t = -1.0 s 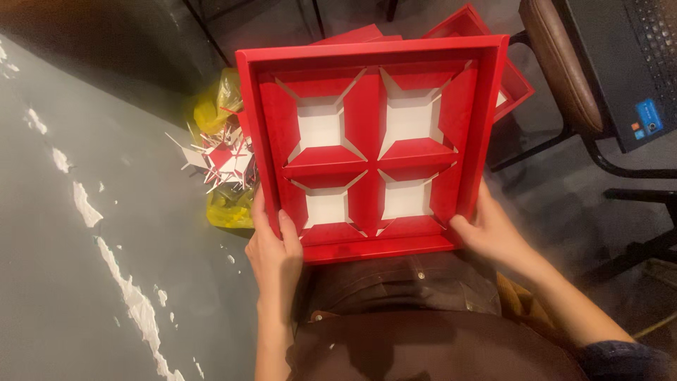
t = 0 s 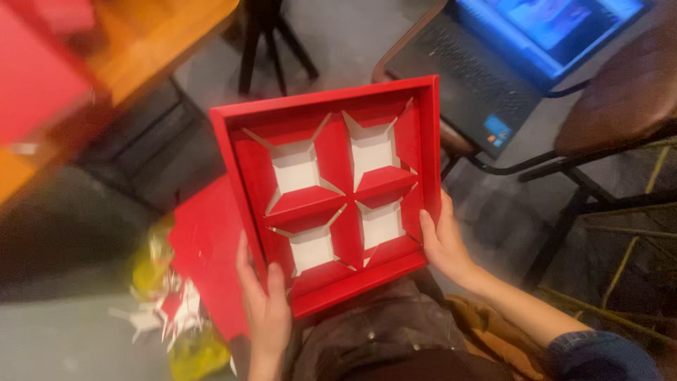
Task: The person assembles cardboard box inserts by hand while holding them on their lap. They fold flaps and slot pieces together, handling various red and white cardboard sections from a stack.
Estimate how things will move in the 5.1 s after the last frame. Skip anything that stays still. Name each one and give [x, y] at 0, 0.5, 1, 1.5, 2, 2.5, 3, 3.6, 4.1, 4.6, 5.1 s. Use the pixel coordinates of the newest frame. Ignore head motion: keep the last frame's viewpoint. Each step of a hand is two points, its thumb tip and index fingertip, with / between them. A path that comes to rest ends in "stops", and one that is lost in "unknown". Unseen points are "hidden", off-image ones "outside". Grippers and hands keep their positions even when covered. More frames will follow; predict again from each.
red box with four-compartment insert: [336, 196] [414, 164] outside outside [619, 76] outside outside hidden hidden hidden hidden
flat red die-cut cardboard insert sheet: [217, 254] [217, 254] [217, 254] [217, 254] [217, 254] [217, 254] [217, 254] [309, 227] [311, 218] [300, 216] [296, 227]
left hand: [274, 262]/[243, 234] [323, 211]/[308, 176] unknown
right hand: [423, 212]/[431, 183] [529, 230]/[535, 192] outside outside [651, 230]/outside outside outside [401, 181]/[404, 194] [407, 170]/[435, 163] [355, 196]/[369, 165] [365, 204]/[368, 198]

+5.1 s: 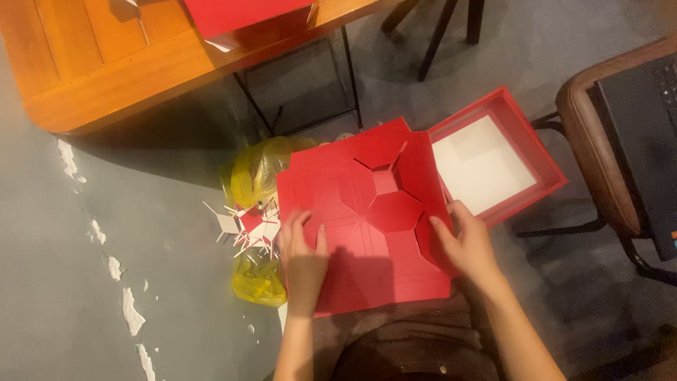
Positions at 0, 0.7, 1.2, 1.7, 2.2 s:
flat red die-cut cardboard insert sheet: [362, 217] [366, 217] [375, 218] [380, 224] [405, 228]
left hand: [319, 228]/[306, 214] [299, 215]/[279, 201] [304, 243]/[301, 216] [260, 249]/[297, 221] [344, 278]/[328, 247]
right hand: [434, 219]/[439, 214] [432, 256]/[420, 220] [499, 221]/[441, 203] [446, 228]/[417, 200] [399, 270]/[389, 267]

